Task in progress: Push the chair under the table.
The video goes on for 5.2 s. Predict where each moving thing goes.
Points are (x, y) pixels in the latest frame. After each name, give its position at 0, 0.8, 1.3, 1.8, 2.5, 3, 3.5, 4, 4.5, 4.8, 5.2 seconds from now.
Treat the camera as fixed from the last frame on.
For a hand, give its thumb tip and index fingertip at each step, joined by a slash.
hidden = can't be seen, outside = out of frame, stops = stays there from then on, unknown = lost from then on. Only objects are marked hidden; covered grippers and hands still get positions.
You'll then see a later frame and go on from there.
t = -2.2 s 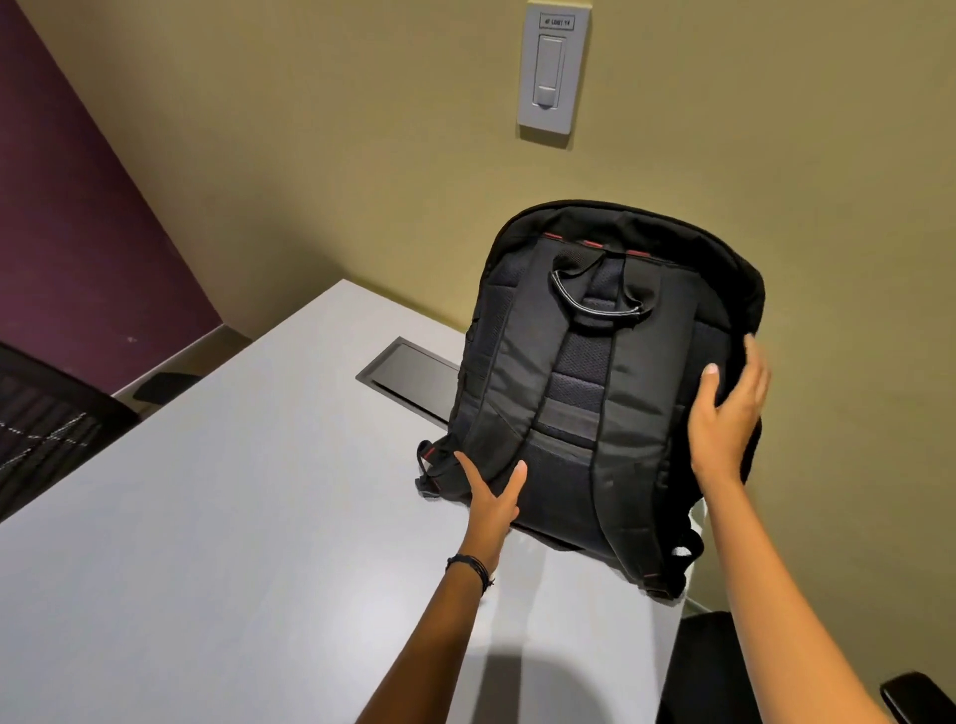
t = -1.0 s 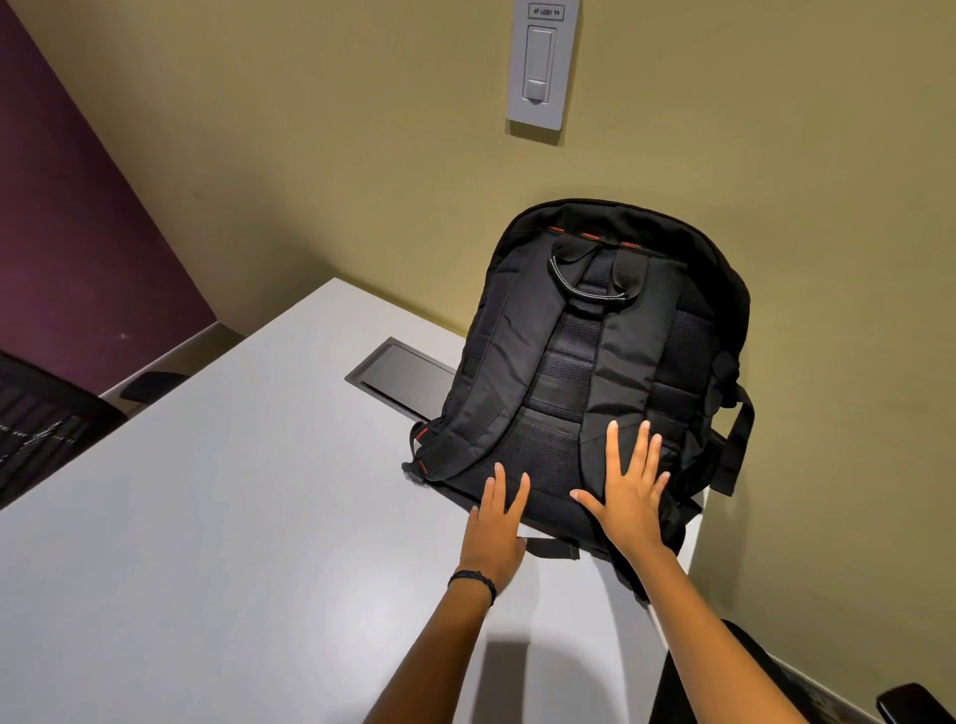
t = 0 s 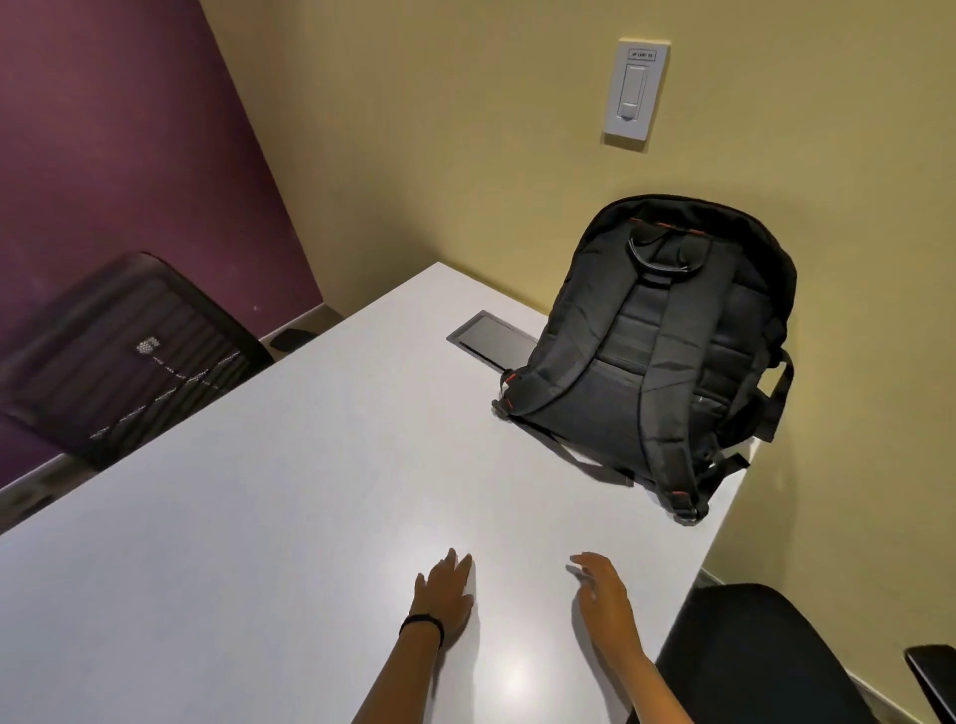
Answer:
black mesh-back office chair: (754, 664) (754, 664) (754, 664) (754, 664) outside outside outside outside outside outside outside
left hand: (465, 591)/(465, 552) outside outside outside outside outside outside outside outside outside outside
right hand: (592, 589)/(564, 556) outside outside outside outside unknown

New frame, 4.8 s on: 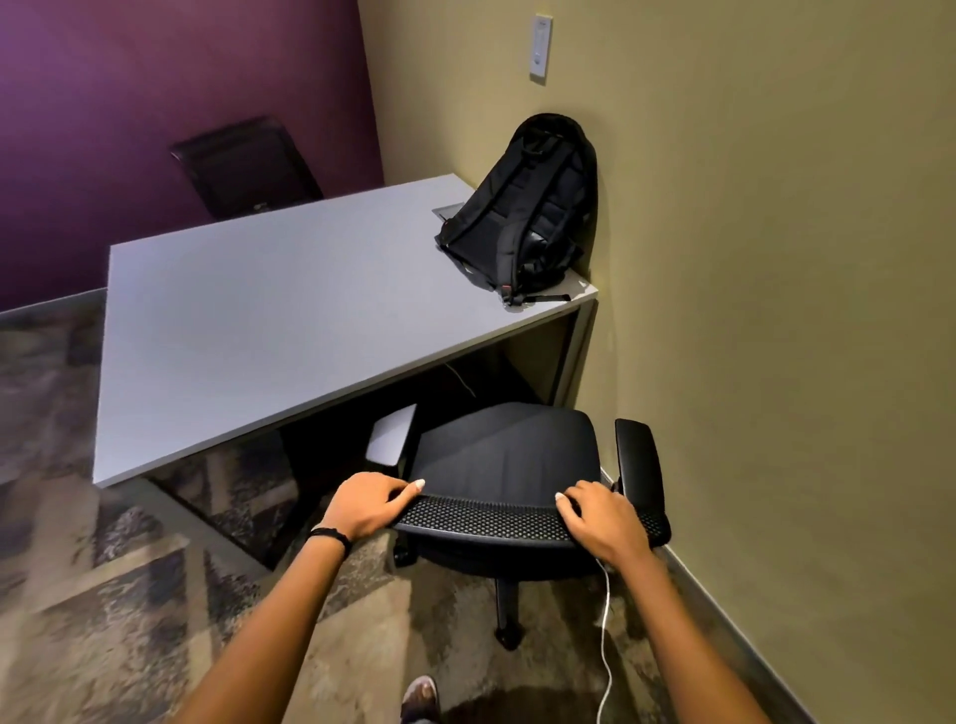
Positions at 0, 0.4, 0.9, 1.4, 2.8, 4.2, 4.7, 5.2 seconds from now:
black mesh-back office chair: (505, 496) (512, 515) (503, 526) (494, 540) (479, 535) (422, 440) (399, 404) (386, 379)
left hand: (423, 483)/(411, 495) (404, 500)/(379, 527) (401, 523)/(373, 557) (408, 558)/(394, 578) (398, 565)/(386, 560) (350, 437)/(342, 438) (342, 392)/(334, 396) (335, 363)/(328, 369)
right hand: (560, 490)/(566, 504) (537, 510)/(550, 522) (539, 499)/(558, 515) (542, 490)/(566, 509) (521, 505)/(514, 498) (445, 397)/(447, 399) (430, 351)/(434, 361) (418, 325)/(430, 341)

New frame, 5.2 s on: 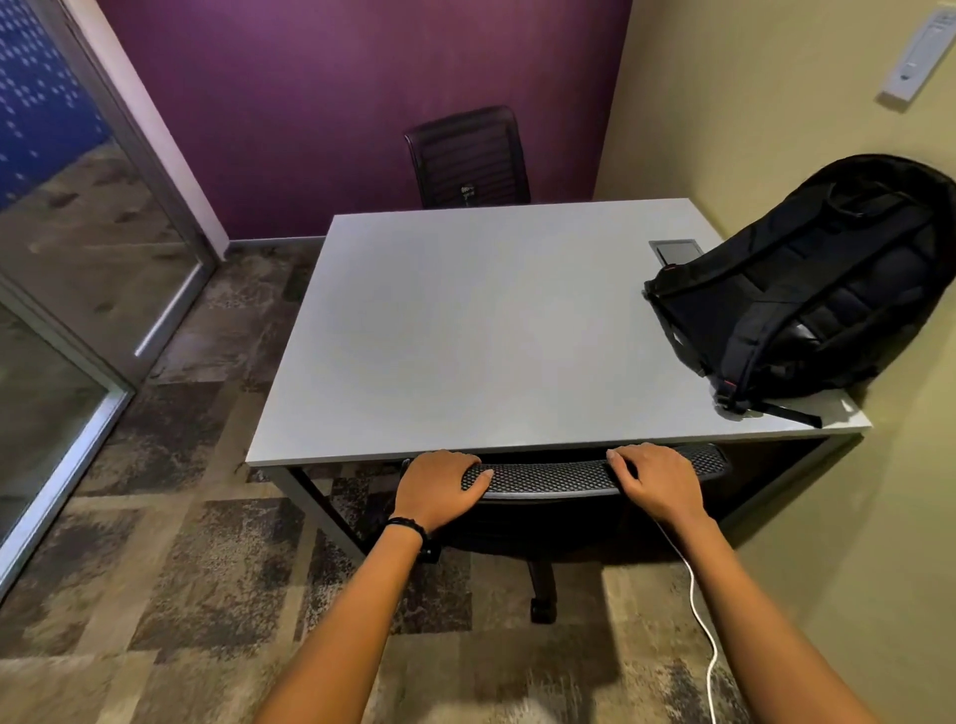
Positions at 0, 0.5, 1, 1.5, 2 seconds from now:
black mesh-back office chair: (545, 503) (540, 482) (535, 487) (537, 488) (555, 486)
left hand: (492, 469)/(481, 455) (493, 454)/(482, 441) (494, 458)/(483, 446) (492, 455)/(484, 452) (522, 451)/(492, 465)
right hand: (612, 450)/(616, 461) (612, 432)/(621, 452) (610, 433)/(615, 447) (585, 434)/(592, 445) (574, 439)/(577, 456)

